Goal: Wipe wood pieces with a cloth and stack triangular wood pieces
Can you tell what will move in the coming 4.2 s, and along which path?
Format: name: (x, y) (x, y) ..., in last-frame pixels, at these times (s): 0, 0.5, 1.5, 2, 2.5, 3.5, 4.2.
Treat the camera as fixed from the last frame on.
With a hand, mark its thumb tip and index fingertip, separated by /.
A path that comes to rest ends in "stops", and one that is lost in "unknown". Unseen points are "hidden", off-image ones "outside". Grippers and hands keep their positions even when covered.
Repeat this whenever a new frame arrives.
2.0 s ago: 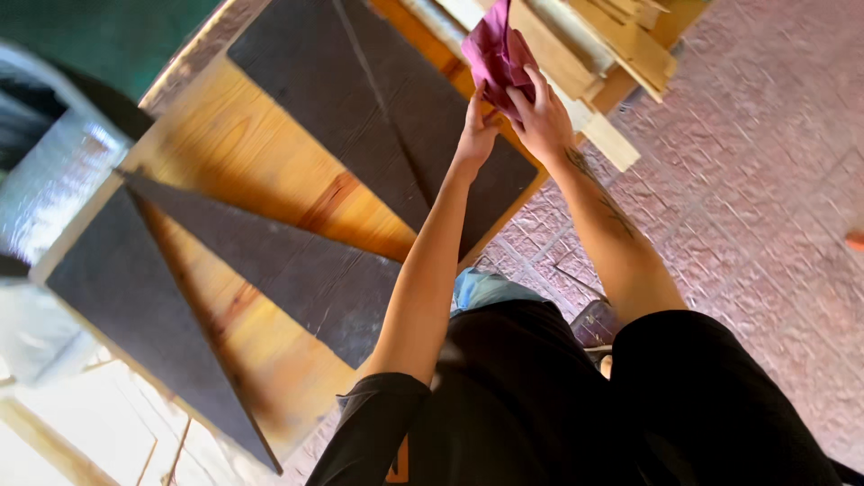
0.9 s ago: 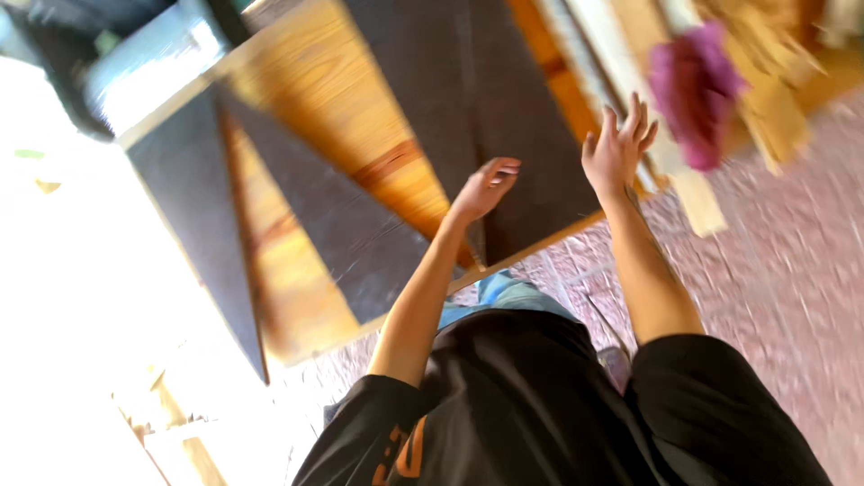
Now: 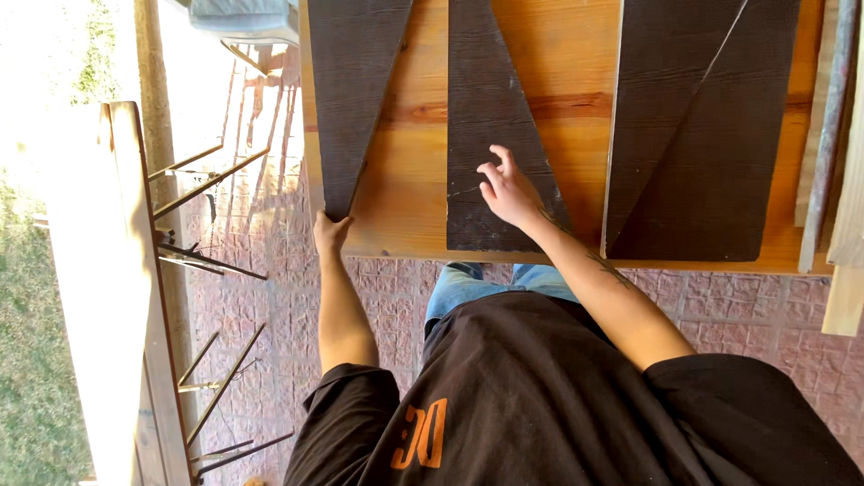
dark triangular wood piece: (356, 61) (366, 73) (440, 28) outside outside (547, 35) (545, 49)
left hand: (353, 219)/(330, 213) (364, 245)/(349, 249) (431, 208)/(454, 211) (482, 118)/(507, 138) (515, 113)/(528, 128) (497, 257)/(493, 208) (497, 252)/(493, 205)
right hand: (483, 185)/(479, 171) (394, 137)/(413, 134) (459, 35)/(448, 57) (534, 29)/(522, 53) (597, 89)/(586, 110) (603, 76)/(592, 103) (580, 74)/(588, 95)

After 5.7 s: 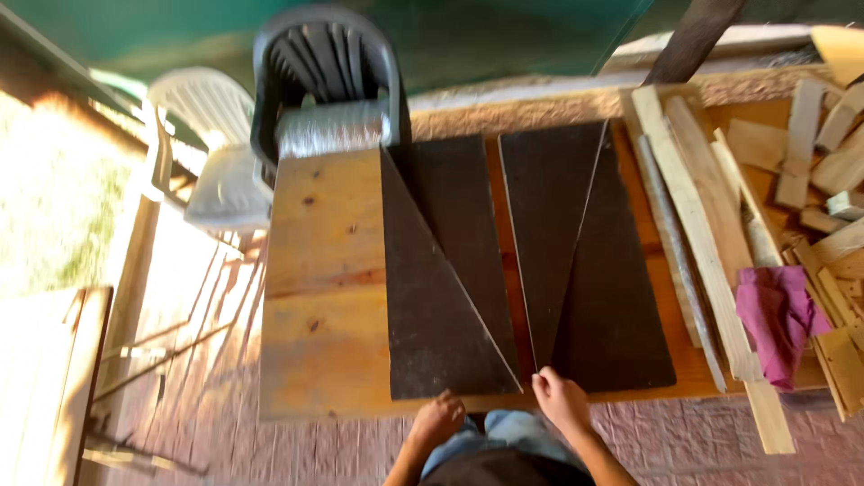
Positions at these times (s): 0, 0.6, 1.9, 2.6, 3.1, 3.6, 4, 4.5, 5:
pink cloth: (778, 317) (778, 314) (499, 303) (503, 320) (501, 327) (488, 320) (478, 292) (493, 282) (470, 309)
left hand: (463, 409)/(459, 412) (473, 402)/(472, 405) (500, 331)/(490, 315) (465, 361)/(455, 335) (471, 365)/(456, 336) (476, 364)/(460, 335) (476, 361)/(459, 334) (475, 359)/(458, 334) (481, 353)/(459, 328)
right hand: (536, 379)/(544, 387) (728, 321)/(762, 309) (512, 335)/(508, 315) (516, 355)/(508, 331) (524, 365)/(503, 339) (511, 349)/(493, 331) (497, 320)/(482, 302) (508, 314)/(494, 293) (487, 333)/(476, 319)

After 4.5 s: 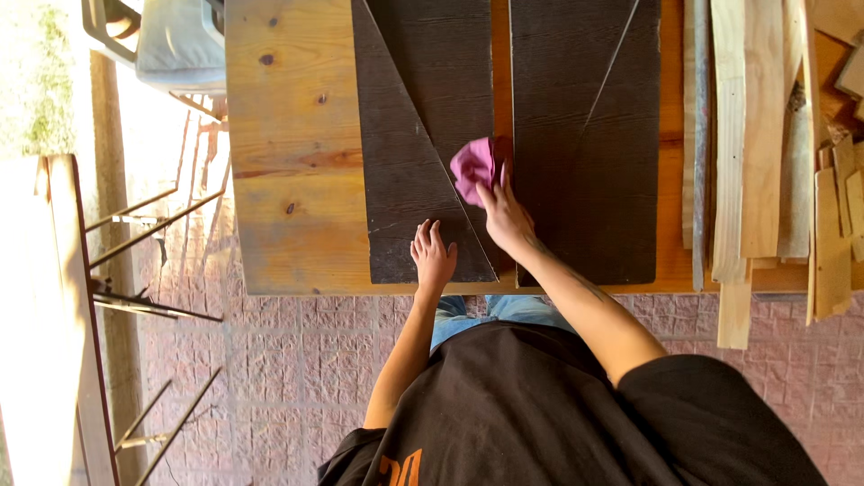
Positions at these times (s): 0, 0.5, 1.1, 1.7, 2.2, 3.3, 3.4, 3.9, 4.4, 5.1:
pink cloth: (479, 167) (451, 198) (435, 145) (436, 128) (427, 97) (419, 67) (414, 79) (412, 55) (426, 22) (415, 29)
left hand: (454, 247)/(438, 222) (461, 242)/(439, 216) (462, 226)/(452, 194) (454, 199)/(422, 168) (456, 197)/(426, 160) (440, 177)/(415, 142) (437, 172)/(410, 139) (435, 164)/(404, 131) (437, 169)/(408, 132) (428, 161)/(410, 127)
right hand: (491, 205)/(478, 181) (465, 226)/(455, 210) (447, 177)/(435, 160) (445, 166)/(443, 134) (428, 153)/(416, 115) (420, 113)/(412, 86) (420, 128)/(411, 102) (415, 105)/(408, 78) (415, 83)/(410, 51) (412, 88)/(406, 58)

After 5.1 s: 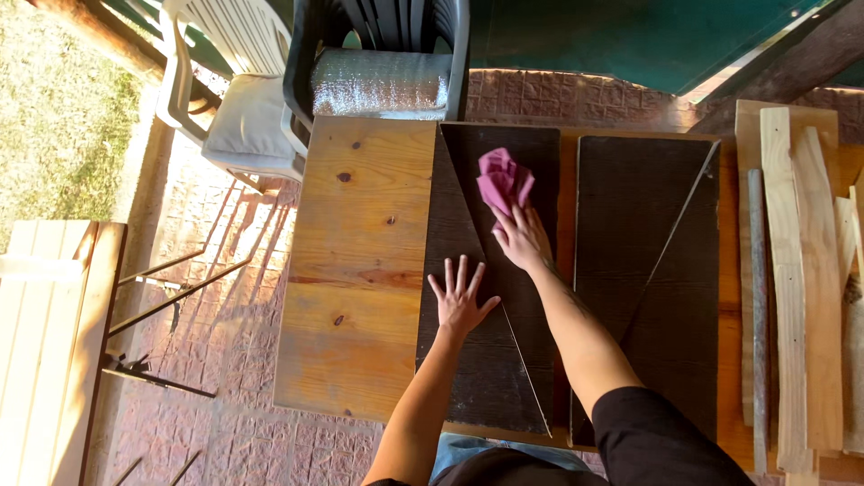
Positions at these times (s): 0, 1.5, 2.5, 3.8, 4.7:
pink cloth: (504, 181) (505, 151) (506, 148) (533, 168) (546, 174)
right hand: (492, 229)/(490, 203) (489, 192)/(491, 161) (488, 168)/(499, 144) (521, 189)/(526, 165) (534, 192)/(536, 167)

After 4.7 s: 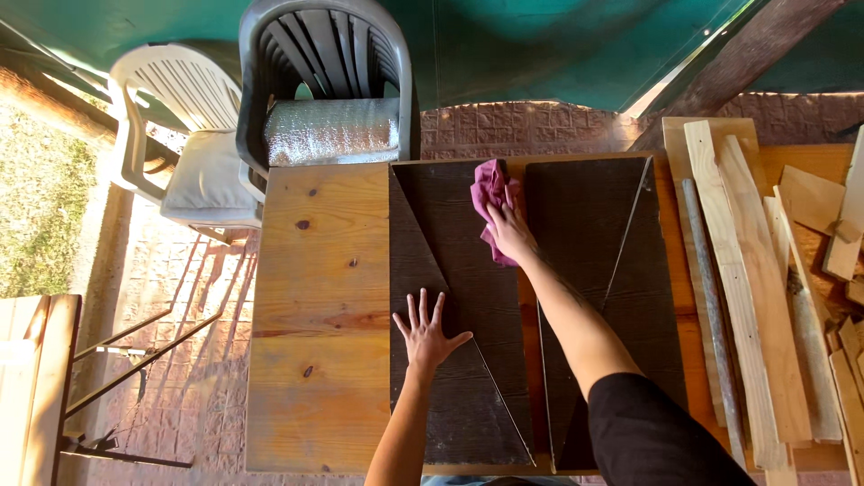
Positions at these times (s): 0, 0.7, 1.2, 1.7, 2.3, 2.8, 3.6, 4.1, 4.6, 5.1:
pink cloth: (494, 203) (470, 289) (524, 306) (700, 339) (743, 322) (783, 364) (805, 376) stops
dark triangular wood piece: (647, 331) (647, 331) (647, 331) (647, 331) (647, 331) (647, 331) (639, 364) (655, 368) (694, 388) (703, 400)
left hand: (473, 337)/(442, 293) (477, 342)/(457, 316) (544, 362)/(530, 336) (744, 421)/(727, 378) (832, 430)/(819, 391) (761, 441)/(766, 408) (580, 384)/(544, 350) (578, 387)/(545, 353) (619, 389)/(595, 372) (591, 385)/(588, 359)
right hand: (482, 222)/(481, 197) (479, 335)/(472, 313) (556, 383)/(552, 348) (755, 431)/(753, 399) (803, 400)/(819, 373) (788, 415)/(808, 398) (658, 353)/(687, 354) (685, 348)/(685, 363) (756, 355)/(739, 363) (831, 369)/(778, 365)

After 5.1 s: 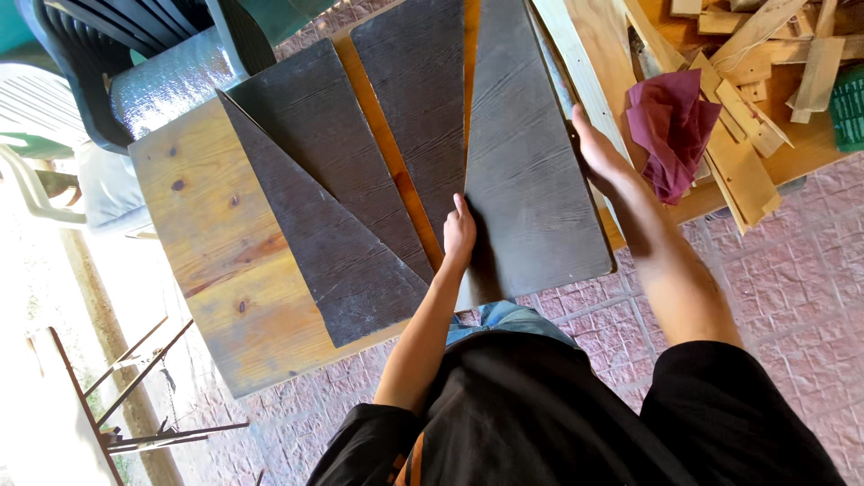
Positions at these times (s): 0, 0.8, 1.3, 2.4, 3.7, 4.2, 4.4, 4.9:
dark triangular wood piece: (527, 182) (513, 170) (450, 200) (220, 298) (216, 302) (211, 303) (217, 301) (217, 309)
left hand: (461, 216)/(452, 194) (471, 184)/(458, 170) (408, 244)/(400, 234) (199, 337)/(215, 348) (217, 328)/(199, 343) (217, 325)/(195, 343) (227, 319)/(198, 333) (374, 255)/(358, 240)
right hand: (574, 96)/(571, 119) (489, 96)/(488, 119) (464, 114)/(470, 126) (289, 305)/(303, 290) (292, 324)/(302, 312) (275, 346)/(295, 314) (264, 337)/(289, 313) (457, 225)/(497, 220)

